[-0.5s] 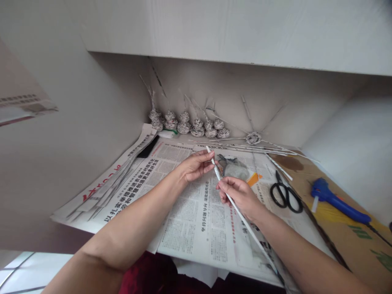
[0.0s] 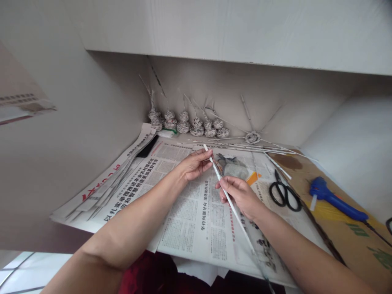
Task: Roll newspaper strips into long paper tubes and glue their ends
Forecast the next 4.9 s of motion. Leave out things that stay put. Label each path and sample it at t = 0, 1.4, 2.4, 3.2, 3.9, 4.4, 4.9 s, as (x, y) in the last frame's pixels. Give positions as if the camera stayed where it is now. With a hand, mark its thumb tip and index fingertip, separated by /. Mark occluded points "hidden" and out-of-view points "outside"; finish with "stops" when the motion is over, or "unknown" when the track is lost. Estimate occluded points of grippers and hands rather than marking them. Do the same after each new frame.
long rolled newspaper tube: (235, 212) (247, 214) (236, 210) (237, 209) (234, 200) (317, 211) hidden
left hand: (212, 152)/(210, 153) (221, 159)/(221, 160) (214, 151)/(215, 154) (208, 145)/(213, 150) (199, 142)/(197, 145) (203, 146)/(202, 149) (219, 170)/(211, 172)
right hand: (223, 179)/(219, 187) (226, 175)/(221, 184) (224, 176)/(219, 186) (225, 177)/(221, 188) (226, 183)/(225, 195) (302, 181)/(303, 187) unknown

